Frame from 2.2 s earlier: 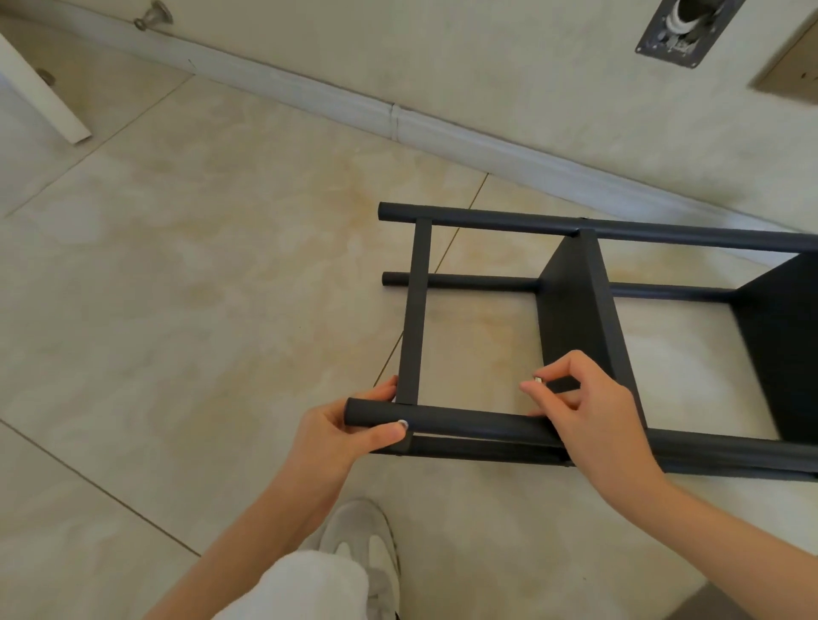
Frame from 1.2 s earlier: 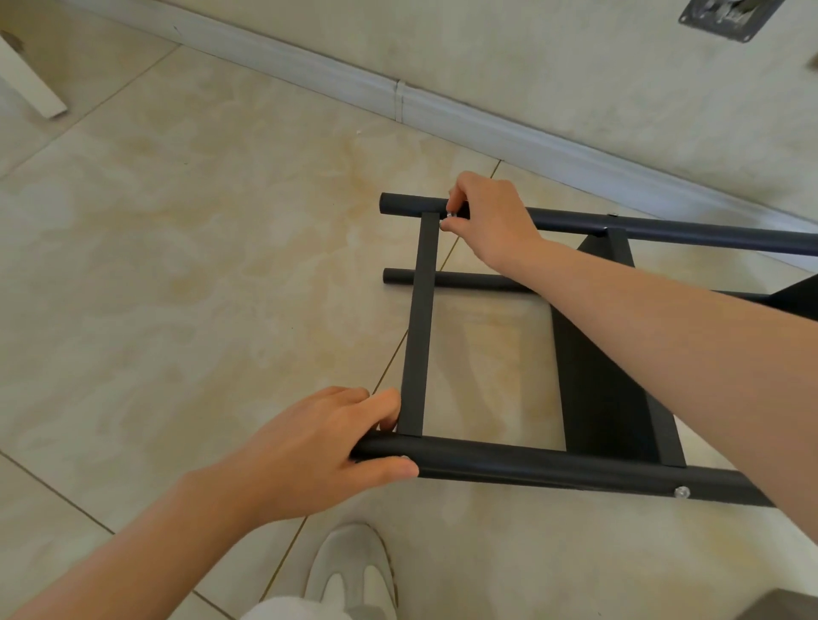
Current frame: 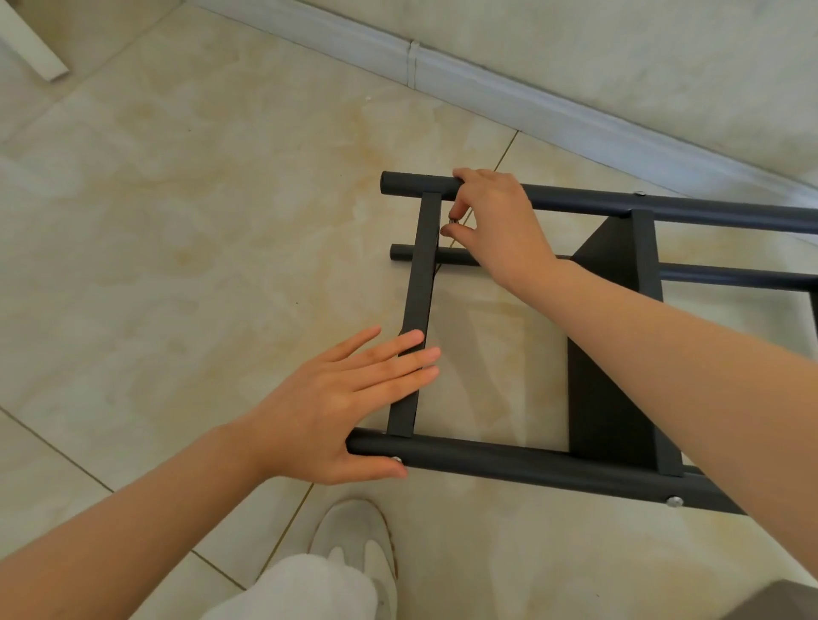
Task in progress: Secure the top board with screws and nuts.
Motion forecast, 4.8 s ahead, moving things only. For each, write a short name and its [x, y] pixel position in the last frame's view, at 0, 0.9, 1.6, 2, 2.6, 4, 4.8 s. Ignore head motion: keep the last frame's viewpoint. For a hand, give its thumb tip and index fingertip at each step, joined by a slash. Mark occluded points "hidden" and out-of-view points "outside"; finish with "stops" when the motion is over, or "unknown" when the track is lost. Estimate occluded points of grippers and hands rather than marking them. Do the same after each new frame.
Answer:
black three-tier shelf rack: [613, 358] [615, 331] [616, 327] [614, 326] stops
right hand: [449, 226]/[457, 221] [417, 425]/[409, 428] [409, 415]/[400, 424] [406, 414]/[398, 427] [399, 419]/[388, 432] [403, 424]/[388, 427] [403, 427]/[386, 431]

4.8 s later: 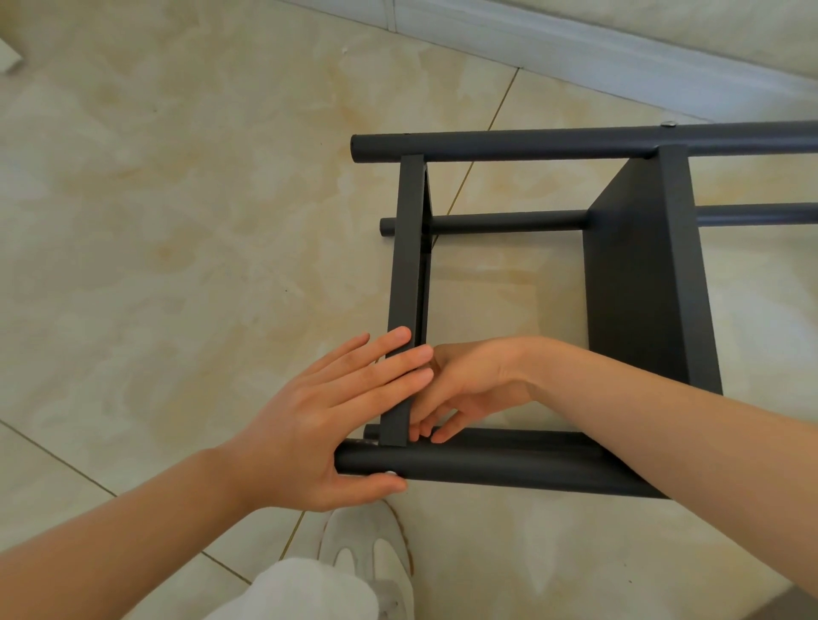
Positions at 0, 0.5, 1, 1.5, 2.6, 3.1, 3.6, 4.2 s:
right hand: [402, 423]/[386, 426] [399, 426]/[388, 431] [399, 426]/[403, 437] [401, 425]/[399, 426] [407, 422]/[406, 420] [406, 424]/[394, 417] [406, 432]/[402, 428] [398, 429]/[400, 441]

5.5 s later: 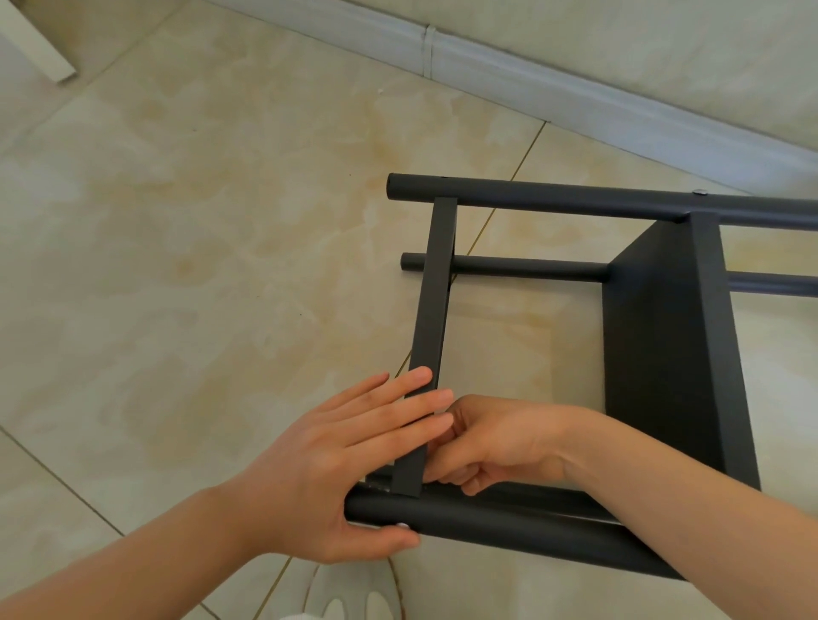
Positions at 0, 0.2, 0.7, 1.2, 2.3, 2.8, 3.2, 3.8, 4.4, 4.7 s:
black three-tier shelf rack: [667, 348] [668, 351] [671, 353] [688, 368] hidden hidden hidden hidden hidden hidden
left hand: [427, 514]/[442, 402] [427, 515]/[444, 401] [420, 550]/[375, 393] unknown
right hand: [417, 482]/[423, 479] [415, 481]/[432, 477] [474, 482]/[457, 495] [485, 495]/[467, 500] outside/[810, 26] unknown

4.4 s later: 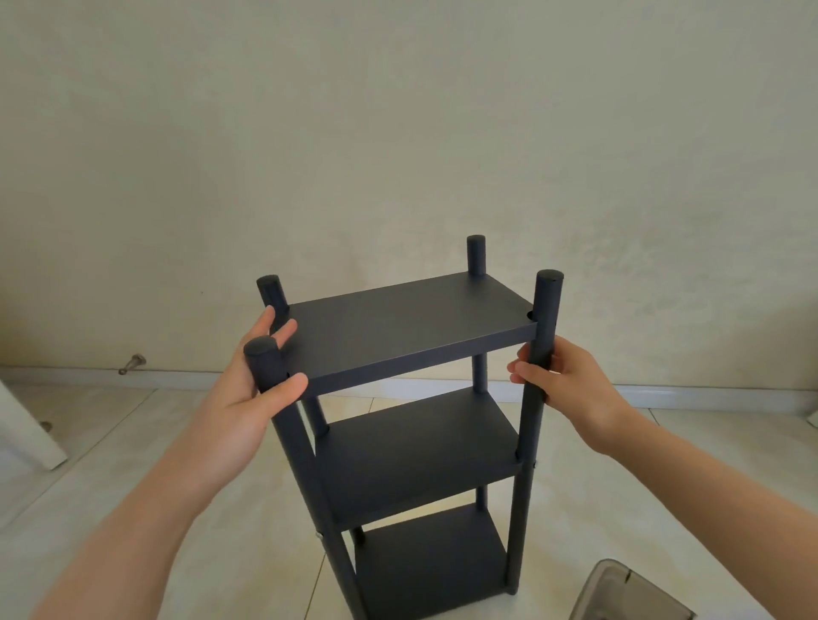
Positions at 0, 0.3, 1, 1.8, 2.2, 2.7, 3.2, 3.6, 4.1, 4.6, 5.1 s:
black three-tier shelf rack: [412, 454] [411, 442] [431, 447] [474, 458] [483, 469] [477, 465] [475, 457] [472, 457] [483, 460] [488, 464] [502, 462]
left hand: [301, 376]/[280, 308] [289, 349]/[264, 325] [424, 349]/[436, 360] [409, 328]/[435, 332] [467, 341]/[483, 351] [458, 349]/[472, 353] [410, 326]/[416, 332] [324, 344]/[349, 347] [416, 388]/[427, 416] [488, 398]/[493, 402] [484, 391]/[501, 387]
right hand: [512, 361]/[517, 358] [505, 371]/[511, 368] [529, 390]/[519, 366] [492, 431]/[485, 416] [486, 434]/[494, 419] [570, 381]/[578, 352] [529, 406]/[543, 388] [503, 421]/[532, 410] [496, 397]/[521, 387] [505, 351]/[481, 314] [510, 352]/[488, 334]

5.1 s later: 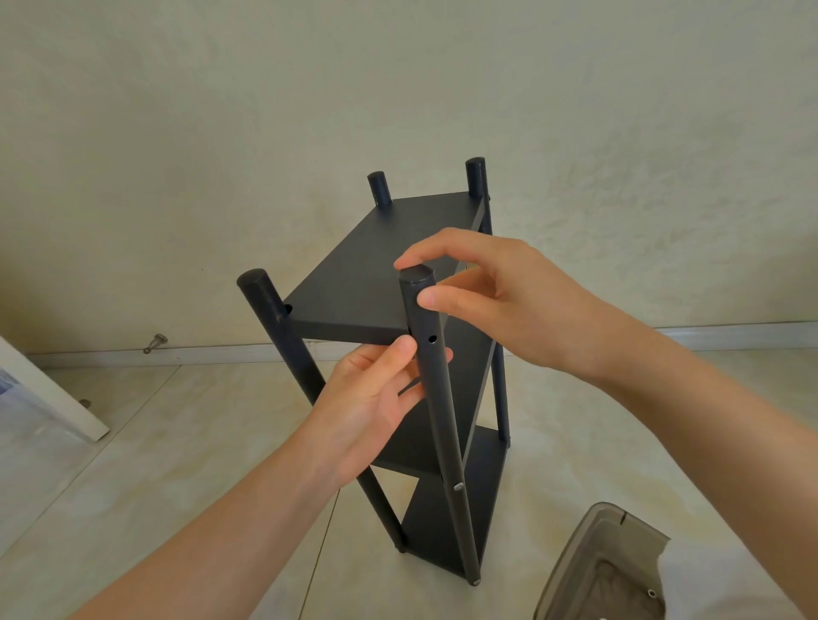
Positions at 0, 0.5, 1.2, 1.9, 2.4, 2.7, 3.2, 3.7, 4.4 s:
black three-tier shelf rack: [428, 409] [429, 405] [429, 414] [439, 422] [448, 426] [446, 427] [458, 428] [455, 427] [435, 435]
translucent gray plastic bin: [607, 575] [607, 575] [607, 575] outside [566, 586] [573, 594] stops
long silver screw: hidden hidden hidden hidden hidden outside hidden hidden [573, 509]
left hand: [414, 338]/[431, 332] [423, 340]/[439, 338] [436, 344]/[451, 337] [459, 345]/[479, 337] [468, 345]/[489, 338] [467, 346]/[488, 337] [465, 347]/[487, 338] [450, 347]/[460, 350] [460, 350]/[476, 335]
right hand: [430, 292]/[408, 275] [435, 292]/[409, 267] [542, 391]/[535, 385] [541, 568]/[584, 567] [492, 601]/[506, 565] [545, 581]/[549, 586] outside outside [560, 492]/[565, 495]

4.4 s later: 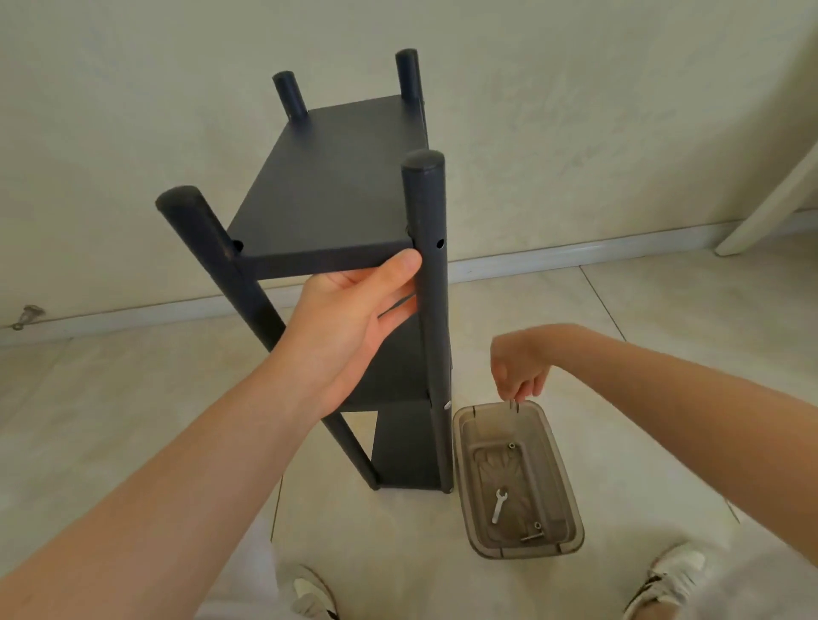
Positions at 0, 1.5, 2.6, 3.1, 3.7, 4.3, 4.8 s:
black three-tier shelf rack: [390, 355] [383, 354] [381, 368] stops
long silver screw: [518, 407] [470, 250] [462, 250] [448, 247] [443, 246] stops
left hand: [409, 262]/[422, 247] [406, 248]/[419, 236] [408, 249]/[422, 236] [405, 249]/[422, 237] [405, 244]/[424, 232] [399, 244]/[416, 231] [399, 242]/[416, 231]
right hand: [504, 395]/[509, 397] [478, 273]/[472, 252] [464, 263]/[457, 245] [442, 256]/[450, 246] [439, 253]/[449, 247] [445, 257]/[441, 253] [451, 242]/[444, 246]

